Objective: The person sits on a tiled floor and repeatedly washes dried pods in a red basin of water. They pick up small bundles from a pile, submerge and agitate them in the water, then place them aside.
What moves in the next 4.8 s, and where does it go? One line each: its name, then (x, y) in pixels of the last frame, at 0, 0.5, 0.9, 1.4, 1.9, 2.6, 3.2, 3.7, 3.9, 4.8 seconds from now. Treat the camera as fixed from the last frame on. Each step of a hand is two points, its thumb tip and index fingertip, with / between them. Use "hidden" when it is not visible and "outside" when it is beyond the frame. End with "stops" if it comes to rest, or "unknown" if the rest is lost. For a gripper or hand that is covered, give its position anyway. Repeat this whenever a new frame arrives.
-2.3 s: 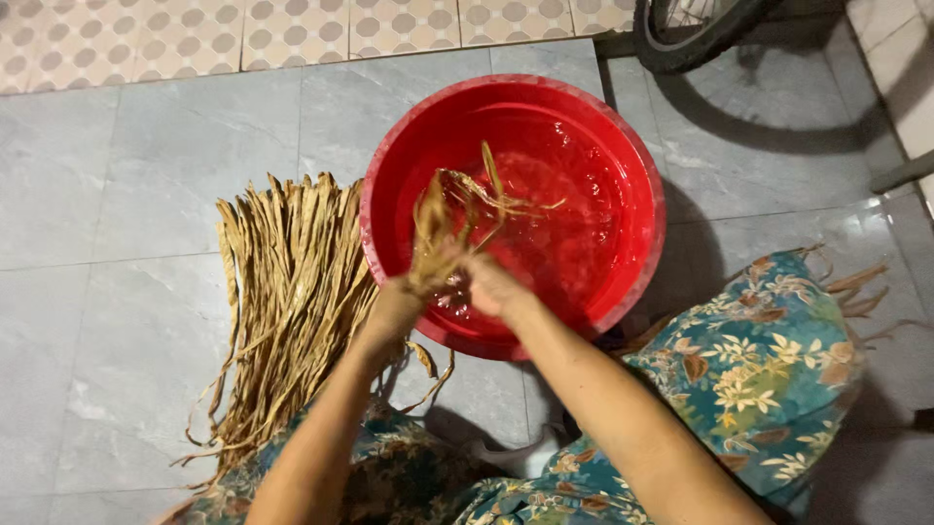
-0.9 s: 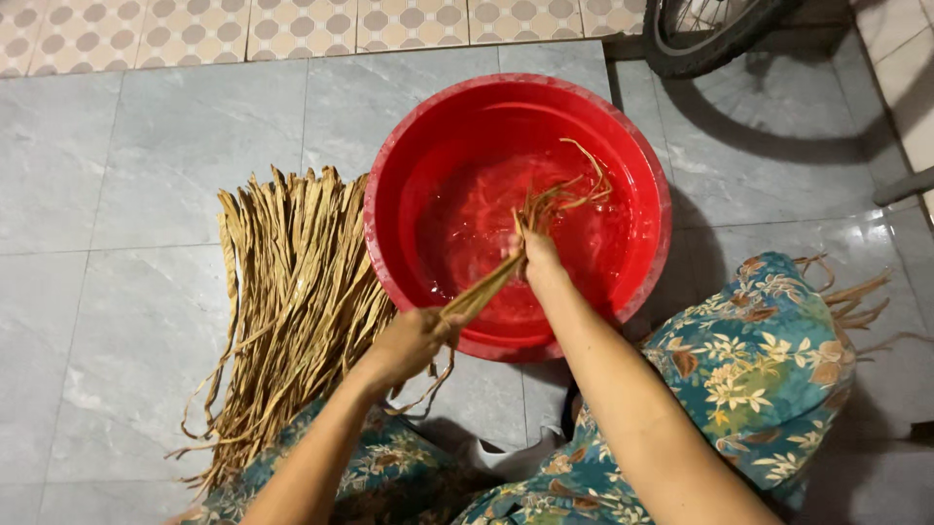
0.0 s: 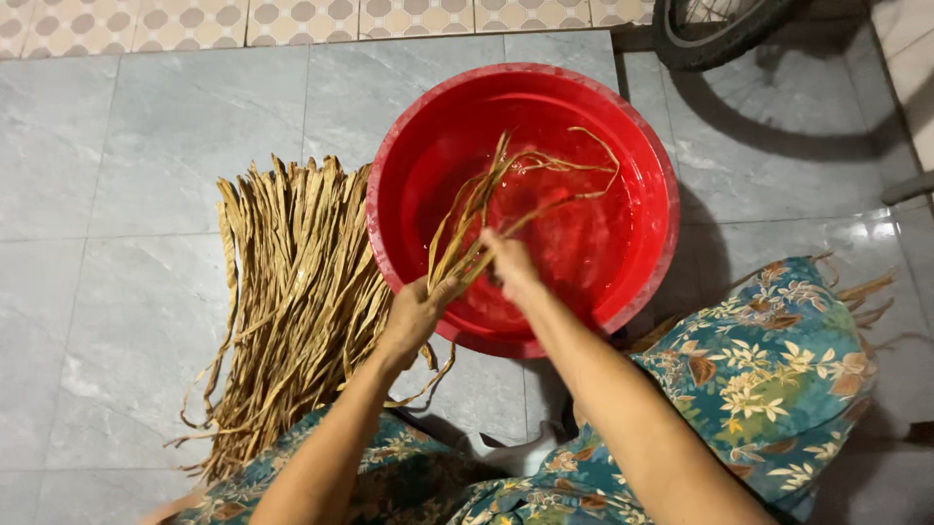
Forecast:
bundle of long tan dried pods: (470, 241) (462, 230) (484, 242) (474, 223) (487, 234) (493, 248) (472, 250) (483, 248) (425, 236) (520, 268)
left hand: (454, 277)/(462, 286) (460, 279)/(466, 274) (463, 285)/(469, 290) (442, 259)/(455, 258) (444, 274)/(450, 277) (469, 283)/(483, 291) (463, 278)/(474, 302) (419, 270)/(432, 280) (320, 238)/(342, 247) (414, 239)/(417, 224)
right hand: (481, 222)/(477, 239) (465, 223)/(461, 228) (538, 185)/(528, 199) (462, 228)/(460, 245) (604, 179)/(587, 184) (509, 205)/(500, 220) (464, 241)/(448, 260) (562, 181)/(557, 194) (627, 183)/(618, 195) (513, 268)/(515, 254)

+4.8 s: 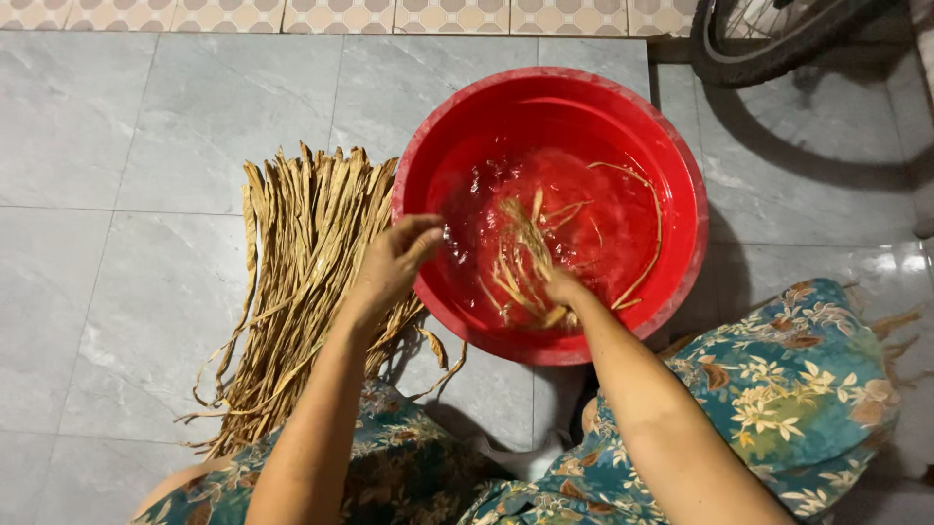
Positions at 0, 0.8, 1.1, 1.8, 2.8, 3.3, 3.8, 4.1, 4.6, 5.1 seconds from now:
bundle of long tan dried pods: (537, 270) (532, 201) (533, 215) (512, 235) (507, 237) (511, 241) (505, 242) (516, 247) (537, 265) (509, 248)
left hand: (438, 233)/(442, 218) (512, 212)/(526, 204) (527, 246)/(530, 259) (523, 246)/(524, 252) (503, 245)/(508, 262) (505, 240)/(510, 259) (504, 247)/(507, 233) (511, 253)/(512, 251) (536, 276)/(525, 278) (509, 248)/(507, 236)
right hand: (529, 270)/(532, 256) (520, 202)/(518, 174) (528, 209)/(523, 203) (529, 195)/(520, 222) (510, 218)/(507, 226) (504, 225)/(502, 220) (576, 199)/(539, 209) (518, 224)/(510, 210) (579, 186)/(566, 203) (508, 233)/(478, 225)

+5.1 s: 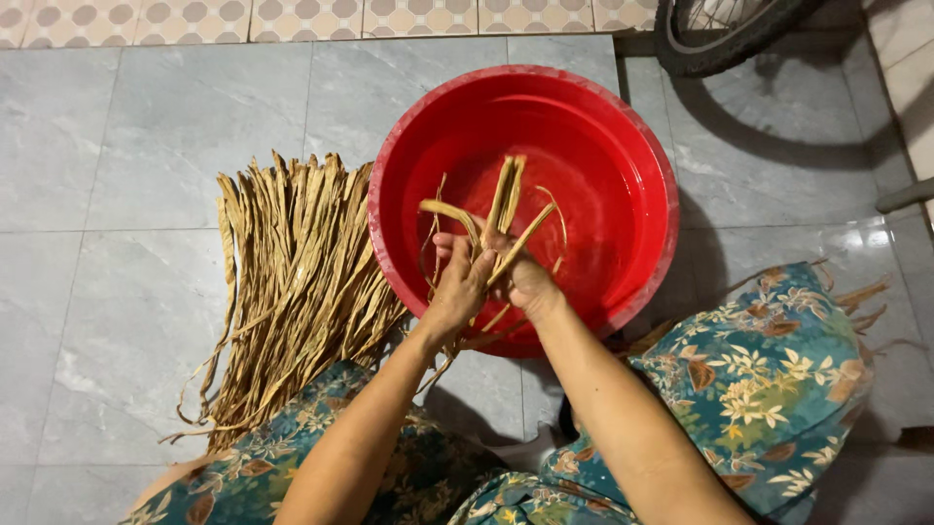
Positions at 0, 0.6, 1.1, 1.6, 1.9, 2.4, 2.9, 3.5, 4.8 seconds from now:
bundle of long tan dried pods: (490, 248) (501, 257) (492, 233) (492, 237) (491, 239) (495, 247) (496, 246) (493, 246) (540, 218)
left hand: (491, 248)/(488, 236) (501, 266)/(505, 269) (490, 258)/(498, 256) (487, 241)/(496, 229) (489, 248)/(494, 239) (487, 244)/(476, 217) (511, 264)/(514, 275) (503, 257)/(510, 269) (530, 248)/(509, 184)
right hand: (488, 233)/(458, 227) (600, 175)/(568, 177) (533, 188)/(500, 199) (536, 186)/(499, 206) (489, 233)/(469, 209) (491, 222)/(484, 204) (487, 232)/(481, 220) (490, 232)/(482, 228) (539, 198)/(541, 198)

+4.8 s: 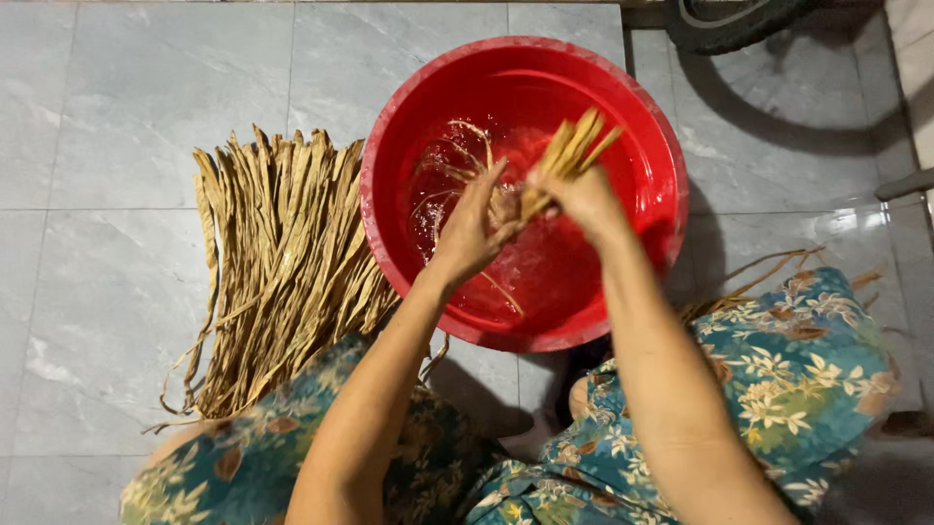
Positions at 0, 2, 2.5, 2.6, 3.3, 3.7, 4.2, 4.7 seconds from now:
bundle of long tan dried pods: (533, 197) hidden (767, 316) (781, 314) hidden hidden hidden hidden
small bundle of long tan dried pods: hidden hidden hidden hidden hidden (332, 259) (274, 227) (371, 225)
left hand: (522, 227)/(502, 161) (435, 238)/(436, 221) (333, 210)/(318, 185) (297, 213)/(277, 194) (313, 284)/(304, 281) (318, 281)/(313, 281) (282, 242)/(285, 245) (369, 237)/(352, 211)

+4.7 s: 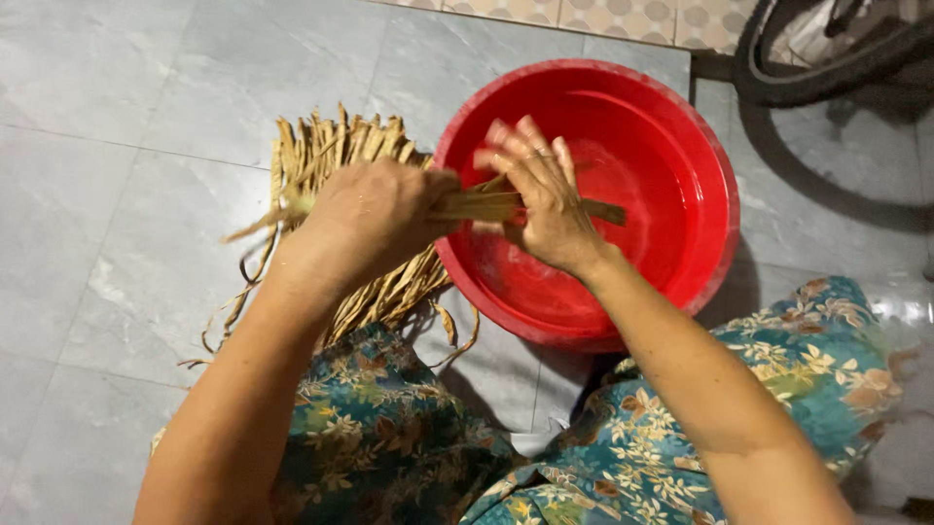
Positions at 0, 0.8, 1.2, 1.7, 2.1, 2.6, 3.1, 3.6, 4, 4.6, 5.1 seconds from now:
small bundle of long tan dried pods: (460, 206) (553, 212) (564, 198) (556, 164) (557, 193) (545, 192) (553, 196) (551, 190) (549, 188) (570, 208) (533, 179)
left hand: (458, 215)/(444, 190) (526, 268)/(519, 252) (540, 275)/(523, 242) (538, 218)/(542, 222) (526, 228)/(533, 231) (494, 206)/(489, 235) (496, 207)/(522, 222) (505, 216)/(515, 226) (511, 221)/(515, 235) (527, 236)/(536, 229) (456, 207)/(462, 210)
right hand: (488, 221)/(501, 156) (531, 258)/(535, 248) (549, 233)/(538, 232) (546, 190)/(538, 195) (624, 170)/(608, 181) (578, 188)/(569, 199) (550, 205)/(552, 214) (531, 226)/(532, 236) (535, 216)/(539, 232) (606, 190)/(601, 202) (610, 208)/(603, 203)

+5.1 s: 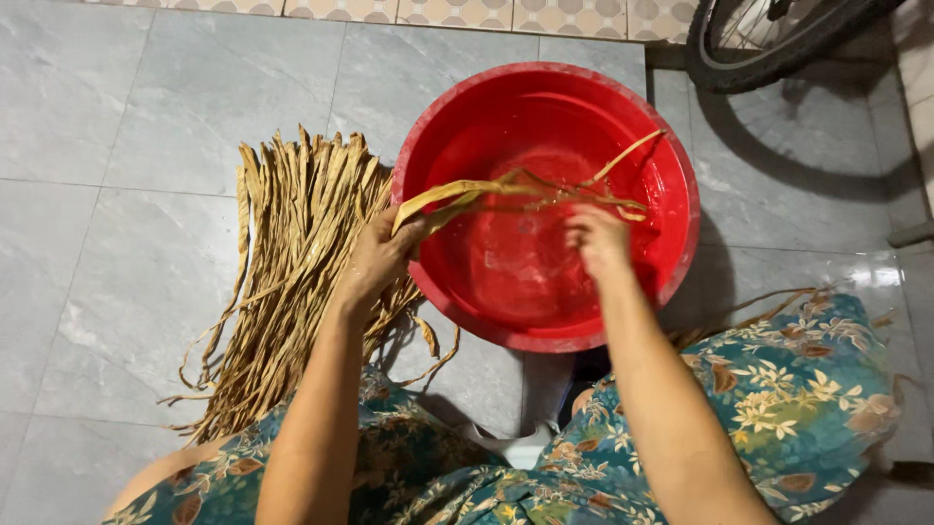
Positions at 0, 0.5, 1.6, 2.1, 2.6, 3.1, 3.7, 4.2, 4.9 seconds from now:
small bundle of long tan dried pods: (496, 190) (526, 222) (475, 238) (486, 233) (495, 208) (441, 205) (523, 230) (478, 240) (480, 235)
left hand: (421, 223)/(429, 225) (492, 261)/(486, 267) (382, 245)/(401, 245) (427, 243)/(444, 227) (473, 277)/(484, 257) (334, 206)/(347, 197) (495, 265)/(501, 275) (377, 234)/(388, 255) (428, 211)/(446, 227)
right hand: (579, 209)/(572, 205) (532, 200)/(536, 214) (640, 186)/(626, 190) (509, 201)/(498, 202) (500, 216)/(499, 233) (624, 197)/(607, 205) (505, 211)/(500, 221) (644, 193)/(624, 197) (482, 243)/(473, 227)

